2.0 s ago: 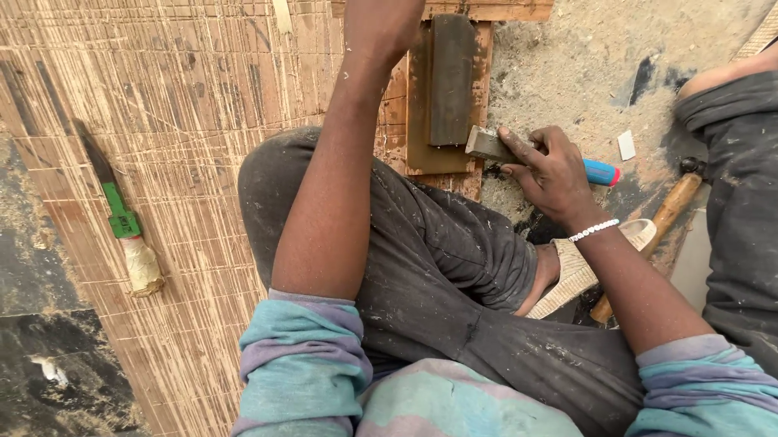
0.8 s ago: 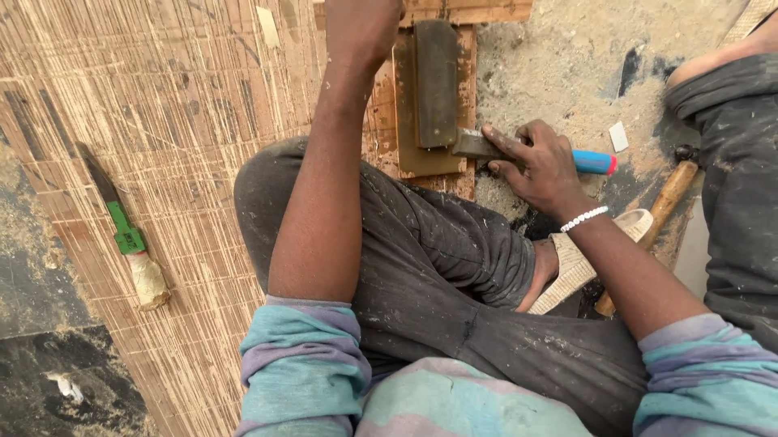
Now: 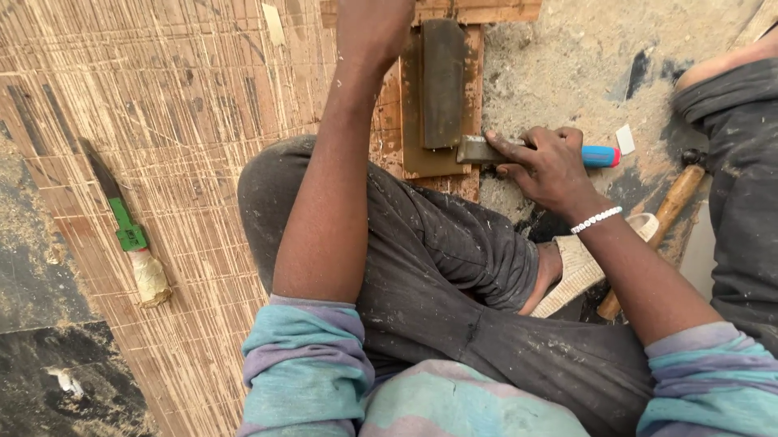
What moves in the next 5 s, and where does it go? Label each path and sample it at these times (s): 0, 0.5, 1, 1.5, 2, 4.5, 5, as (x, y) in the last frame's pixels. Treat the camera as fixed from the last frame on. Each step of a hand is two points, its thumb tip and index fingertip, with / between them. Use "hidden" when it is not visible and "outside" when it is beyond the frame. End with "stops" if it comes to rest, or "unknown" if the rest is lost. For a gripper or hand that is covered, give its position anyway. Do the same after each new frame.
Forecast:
chisel with blue and red handle: (539, 153) (546, 155) (548, 155) (545, 156) (539, 167) (557, 151) (621, 133)
left hand: outside/(404, 3) outside outside outside outside outside outside
right hand: (504, 172)/(489, 137) (506, 165)/(491, 132) (499, 168)/(489, 139) (498, 167)/(491, 132) (493, 175)/(485, 142) (501, 153)/(507, 105) (593, 117)/(582, 93)

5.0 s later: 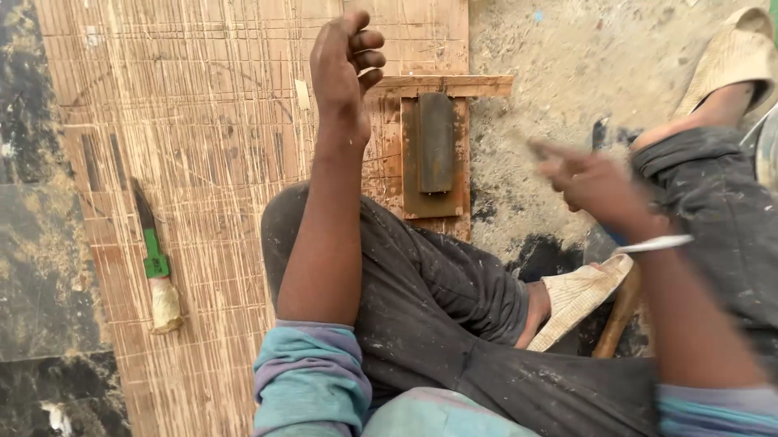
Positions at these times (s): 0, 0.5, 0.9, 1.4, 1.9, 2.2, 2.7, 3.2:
chisel with blue and red handle: (581, 194) (542, 210) (533, 216) (634, 203) (736, 155) (719, 174) (715, 173) (714, 177)
clear plastic water bottle with green label: hidden outside outside (403, 101) (354, 138) (349, 133) (344, 131) (343, 128)
left hand: (347, 22)/(370, 24) outside outside (407, 132)/(407, 63) (363, 154)/(389, 108) (355, 144)/(381, 107) (348, 136)/(379, 102) (348, 132)/(376, 103)
right hand: (556, 182)/(546, 164) (508, 188)/(501, 163) (500, 193)/(486, 176) (569, 198)/(559, 170) (680, 164)/(681, 129) (671, 174)/(673, 139) (668, 175)/(673, 142) (663, 181)/(664, 149)

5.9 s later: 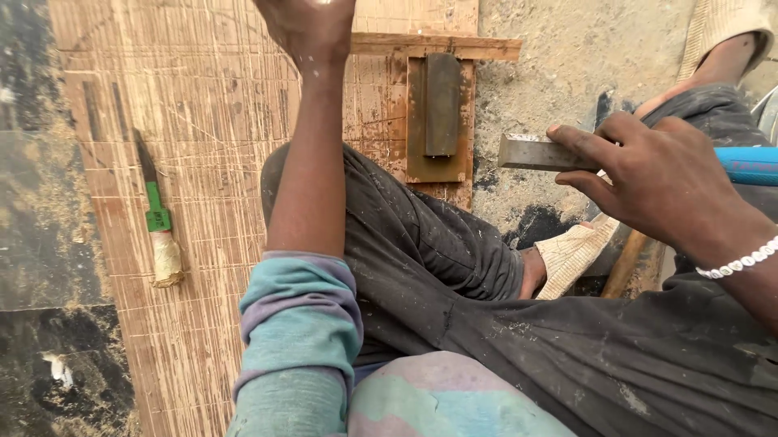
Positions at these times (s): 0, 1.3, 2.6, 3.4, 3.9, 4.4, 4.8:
chisel with blue and red handle: (656, 159) (529, 141) (640, 143) (560, 128) (548, 147) (549, 132) (555, 94)
left hand: outside (473, 203)/(462, 142) (408, 94)/(392, 64) (434, 86)/(426, 77) (469, 202)/(460, 145) (474, 181)/(461, 124) (484, 183)/(459, 101)
right hand: (566, 188)/(558, 133) (481, 159)/(466, 128) (542, 168)/(506, 113) (501, 144)/(468, 111) (474, 158)/(464, 123) (474, 145)/(465, 117) (478, 117)/(469, 90)

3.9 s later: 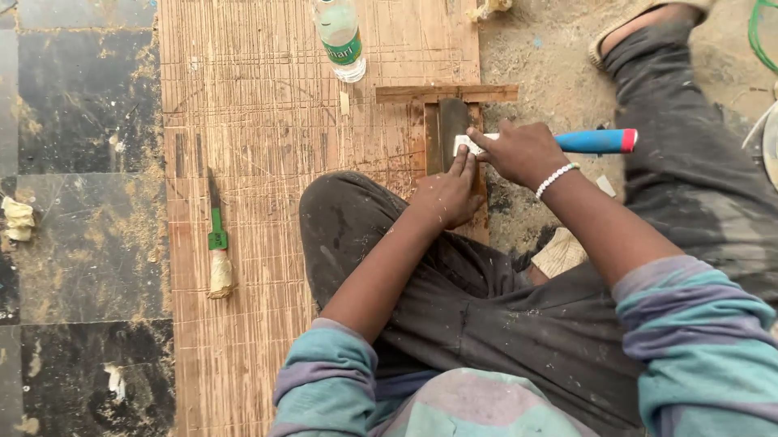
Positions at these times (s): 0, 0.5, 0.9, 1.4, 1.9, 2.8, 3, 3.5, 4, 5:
chisel with blue and red handle: (545, 143) (545, 134) (547, 103) (548, 105) (549, 130) (549, 115) (541, 110) (542, 119) (547, 134) (521, 136)
left hand: (480, 196)/(469, 149) (483, 179)/(470, 134) (493, 181)/(467, 116) (464, 156)/(465, 116) (486, 170)/(468, 126) (482, 180)/(465, 112) (478, 176)/(461, 101) (477, 199)/(457, 127) (481, 198)/(461, 121) (478, 195)/(464, 131)
right hand: (481, 157)/(471, 131) (481, 149)/(473, 128) (483, 127)/(474, 107) (477, 126)/(468, 107) (485, 135)/(475, 117) (489, 127)/(471, 100) (480, 119)/(465, 87) (483, 135)/(465, 113) (480, 140)/(468, 111) (475, 144)/(460, 122)

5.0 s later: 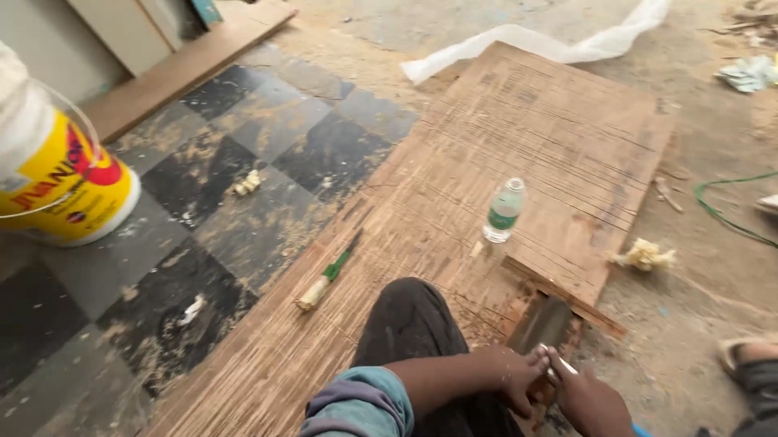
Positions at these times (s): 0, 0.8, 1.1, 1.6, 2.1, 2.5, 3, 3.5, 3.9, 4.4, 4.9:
chisel with blue and red handle: (596, 395) (626, 377) (607, 415) (617, 423) (633, 416) (640, 401) (631, 391) (626, 390) outside outside outside
left hand: (526, 414)/(545, 352) (538, 396)/(550, 327) (516, 416)/(543, 348) (523, 423)/(542, 362) (541, 420)/(551, 360) (548, 399)/(563, 344) (537, 394)/(554, 337) (535, 394)/(550, 340) (527, 425)/(547, 365) (525, 436)/(542, 370) outside/(540, 376)
right hand: (550, 369)/(546, 342) (557, 348)/(556, 324) (549, 376)/(547, 346) (556, 390)/(550, 361) (562, 379)/(562, 357) (568, 363)/(570, 345) (565, 355)/(563, 333) (566, 360)/(559, 337) (553, 387)/(549, 365) (553, 390)/(551, 366) (553, 400)/(547, 380)

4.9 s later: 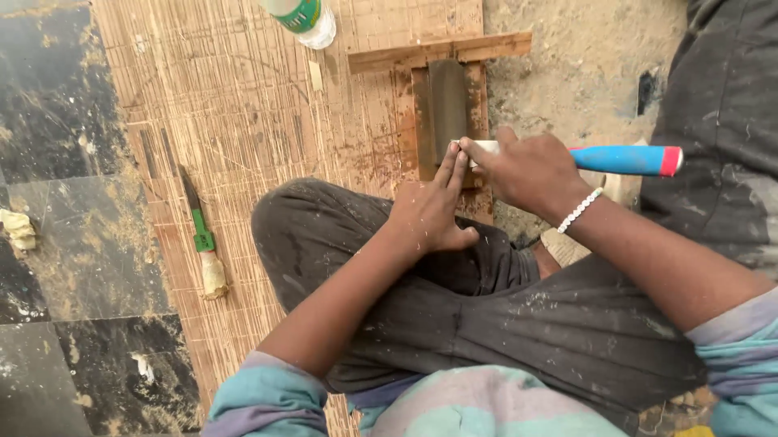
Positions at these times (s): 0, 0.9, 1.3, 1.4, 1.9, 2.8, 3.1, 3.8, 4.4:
chisel with blue and red handle: (566, 157) (574, 59) (573, 79) (570, 74) (570, 67) (569, 139) (567, 65) (568, 118) (570, 88)
left hand: (471, 228)/(455, 144) (485, 144)/(454, 64) (484, 176)/(458, 98) (482, 166)/(456, 88) (494, 147)/(460, 69) (478, 214)/(457, 127) (483, 152)/(457, 66) (487, 193)/(466, 109) (492, 177)/(473, 91)
right hand: (479, 159)/(465, 138) (485, 88)/(465, 55) (477, 114)/(469, 93) (475, 103)/(468, 81) (477, 83)/(471, 69) (479, 144)/(469, 125) (485, 71)/(470, 52) (486, 114)/(503, 114) (494, 88)/(514, 98)

